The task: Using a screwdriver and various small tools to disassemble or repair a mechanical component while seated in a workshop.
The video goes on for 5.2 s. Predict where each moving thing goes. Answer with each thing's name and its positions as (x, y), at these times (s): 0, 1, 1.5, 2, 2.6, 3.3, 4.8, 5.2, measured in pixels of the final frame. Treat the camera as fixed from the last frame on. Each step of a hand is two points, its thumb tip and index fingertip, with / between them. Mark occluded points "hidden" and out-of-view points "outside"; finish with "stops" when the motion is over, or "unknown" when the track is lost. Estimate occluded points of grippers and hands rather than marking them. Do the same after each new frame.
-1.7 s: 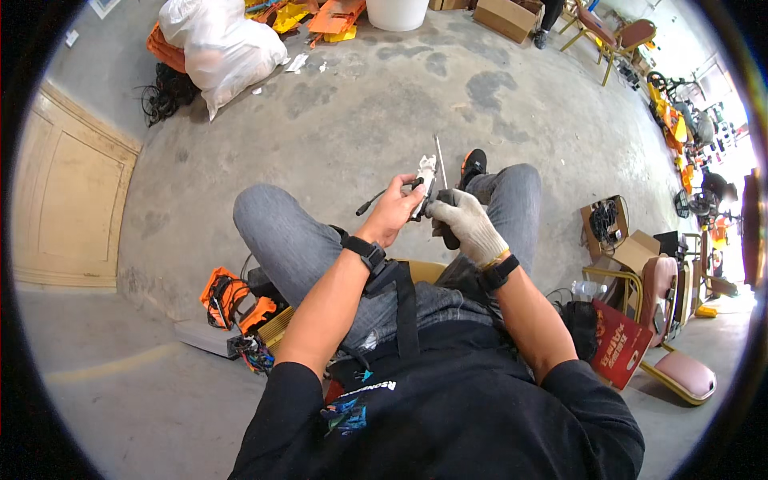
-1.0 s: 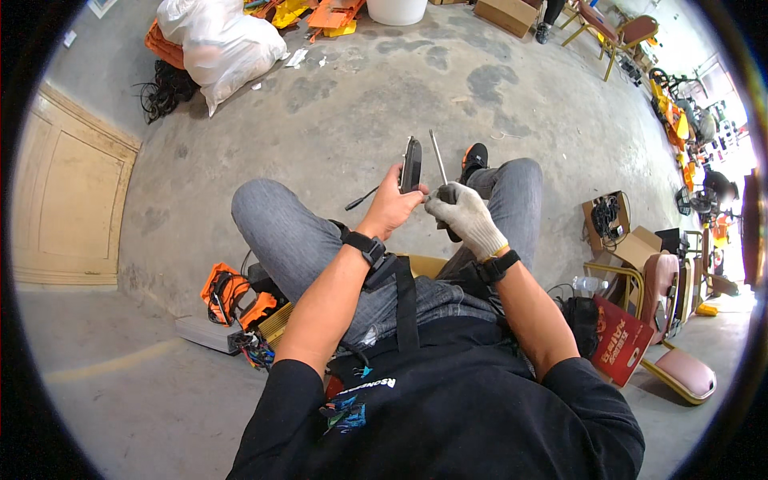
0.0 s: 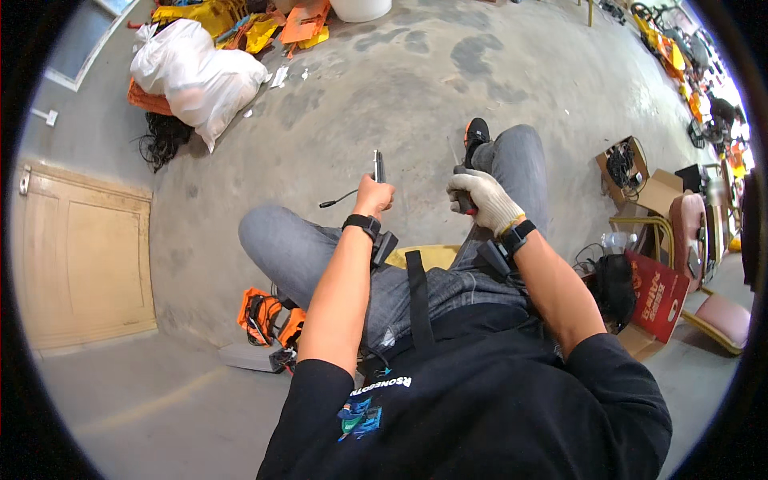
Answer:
screwdriver with black and red handle: (460, 172) (452, 157) (432, 180) (428, 187) (427, 187) (430, 188) (438, 186) (438, 188)
white-framed digital display module with cable: (376, 167) (344, 152) (346, 147) (338, 151) (341, 150) (349, 151) (363, 157) (365, 156)
black oval display cover: (380, 168) (352, 151) (353, 147) (345, 151) (348, 150) (355, 151) (370, 158) (371, 158)
left hand: (392, 187)/(383, 179) (335, 144)/(357, 149) (329, 142)/(355, 147) (320, 143)/(348, 148) (322, 142)/(346, 151) (334, 142)/(352, 153) (353, 146)/(366, 161) (354, 144)/(366, 159)
right hand: (452, 183)/(453, 184) (462, 172)/(455, 159) (464, 173)/(450, 169) (458, 177)/(446, 178) (459, 178)/(446, 180) (461, 176)/(454, 172) (468, 167)/(456, 168) (462, 171)/(452, 175)

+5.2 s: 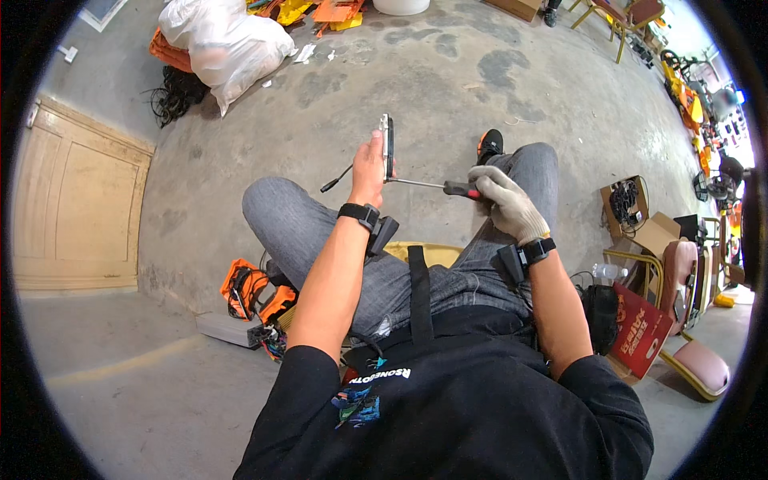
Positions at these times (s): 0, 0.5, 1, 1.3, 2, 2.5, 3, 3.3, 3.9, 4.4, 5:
screwdriver with black and red handle: (452, 188) (455, 183) (455, 186) (452, 186) (453, 189) (452, 191) (452, 189) (453, 186) (451, 190) (456, 186) (460, 173)
white-framed digital display module with cable: (385, 144) (386, 146) (388, 146) (384, 147) (386, 147) (386, 146) (385, 146) (385, 146) (382, 146) (377, 143) (370, 148)

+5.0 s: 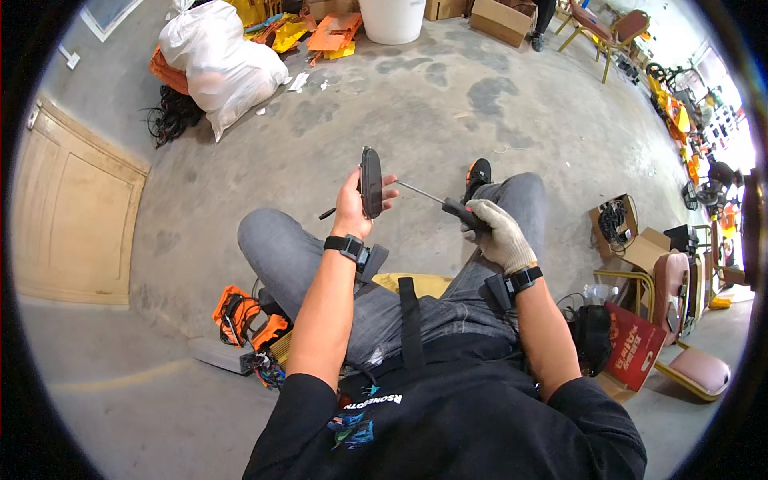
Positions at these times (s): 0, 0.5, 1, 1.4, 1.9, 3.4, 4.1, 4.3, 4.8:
screwdriver with black and red handle: (450, 205) (451, 205) (451, 206) (450, 207) (450, 208) (475, 201) (473, 209) (477, 206) (481, 203)
white-framed digital display module with cable: (362, 181) (366, 180) (368, 181) (369, 182) (368, 185) (437, 217) (443, 228) (439, 225) (438, 222)
black oval display cover: (372, 182) (376, 181) (377, 182) (379, 183) (376, 186) (443, 223) (448, 236) stops
left hand: (357, 168)/(378, 169) (346, 161)/(384, 166) (352, 160)/(384, 168) (357, 160)/(387, 168) (355, 164)/(383, 170) (438, 207)/(444, 208) (442, 217)/(443, 222) (438, 207)/(444, 219) (437, 205)/(453, 211)

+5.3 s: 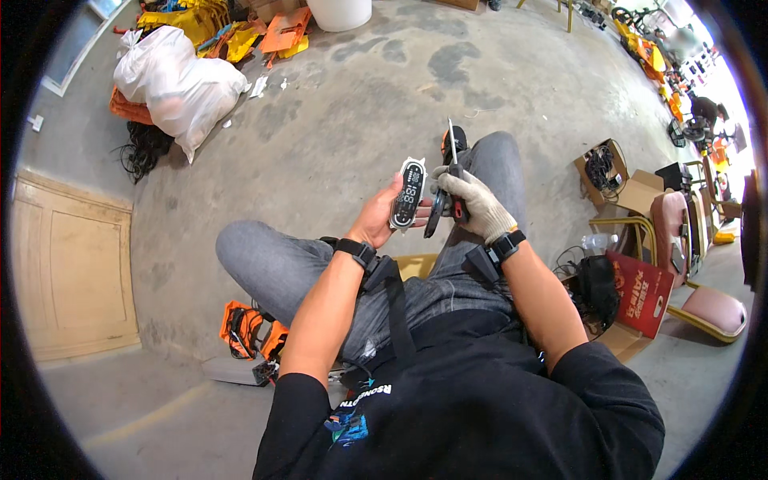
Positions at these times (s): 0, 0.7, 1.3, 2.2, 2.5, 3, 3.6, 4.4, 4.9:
screwdriver with black and red handle: (456, 170) (473, 164) (459, 172) (450, 177) (445, 194) (444, 182) (448, 179) (459, 175) (466, 170)
white-framed digital display module with cable: (408, 194) (386, 186) (410, 201) (420, 205) (420, 212) (412, 209) (413, 207) (417, 197) (424, 189)
black oval display cover: (436, 211) (435, 167) (438, 197) (409, 189) (409, 188) (409, 187) (409, 186) (413, 178) (413, 174)
left hand: (395, 174)/(423, 183) (390, 181)/(396, 179) (411, 185)/(419, 198) (425, 210)/(426, 211) (423, 193)/(425, 213) (414, 197)/(417, 212) (418, 201)/(420, 206) (417, 208)/(409, 218) (418, 211)/(415, 208)
right hand: (443, 176)/(437, 177) (465, 161)/(458, 166) (444, 168)/(437, 175) (435, 182)/(433, 190) (444, 169)/(435, 191) (423, 193)/(428, 200) (428, 187)/(433, 196) (437, 176)/(435, 186) (446, 171)/(439, 172)

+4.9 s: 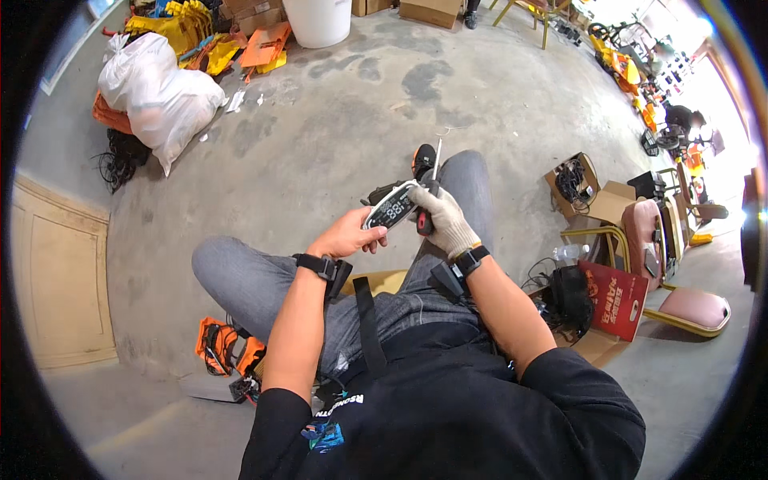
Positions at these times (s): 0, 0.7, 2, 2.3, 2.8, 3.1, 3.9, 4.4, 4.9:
screwdriver with black and red handle: (433, 188) (427, 191) (427, 194) (416, 202) (420, 199) (421, 198) (416, 200) (415, 202) (432, 186)
white-framed digital display module with cable: (392, 208) (392, 216) (393, 217) (386, 231) (387, 226) (388, 223) (386, 233) (385, 236) (395, 214)
left hand: (386, 229)/(384, 226) (397, 213)/(389, 228) (392, 240)/(388, 230) (399, 226)/(387, 218) (396, 233)/(394, 224) (394, 237)/(393, 223) (384, 216)/(385, 219) (385, 222)/(385, 223) (381, 223)/(381, 214)
right hand: (413, 190)/(407, 191) (407, 196)/(408, 200) (406, 197)/(409, 203) (395, 211)/(402, 217) (398, 206)/(403, 215) (399, 204)/(402, 214) (396, 210)/(397, 212) (395, 211)/(394, 216) (412, 191)/(408, 190)

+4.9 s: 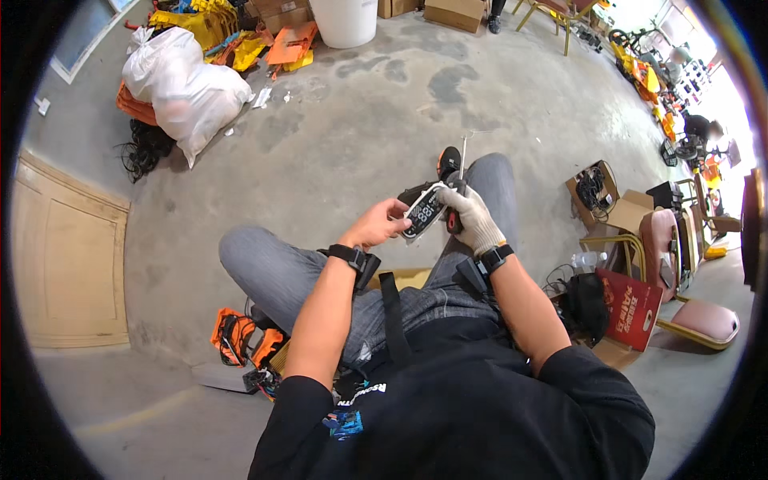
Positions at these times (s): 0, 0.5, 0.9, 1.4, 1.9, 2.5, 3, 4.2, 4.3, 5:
screwdriver with black and red handle: (461, 187) (463, 188) (455, 192) (460, 190) (464, 188) (462, 188) (453, 195) (435, 201) (430, 204) (444, 200)
white-framed digital display module with cable: (424, 212) (428, 210) (421, 223) (426, 217) (430, 212) (428, 214) (420, 224) (402, 235) (397, 238) (393, 219)
black oval display cover: (413, 194) (416, 194) (415, 200) (415, 196) (415, 193) (413, 195) hidden hidden hidden (420, 222)
left hand: (409, 221)/(410, 212) (405, 217)/(405, 213) (421, 217)/(414, 222) (417, 225)/(420, 220) (414, 229)/(418, 216) (421, 239)/(418, 222) (424, 234)/(410, 223) (404, 221)/(404, 213) (399, 221)/(400, 213) (392, 189)/(399, 193)
right hand: (442, 191)/(437, 189) (445, 190)/(441, 190) (436, 200)/(435, 201) (442, 195)/(438, 195) (446, 191)/(442, 192) (444, 192)/(439, 191) (435, 204)/(431, 210) (421, 205)/(420, 217) (418, 208)/(417, 223) (429, 204)/(431, 213)

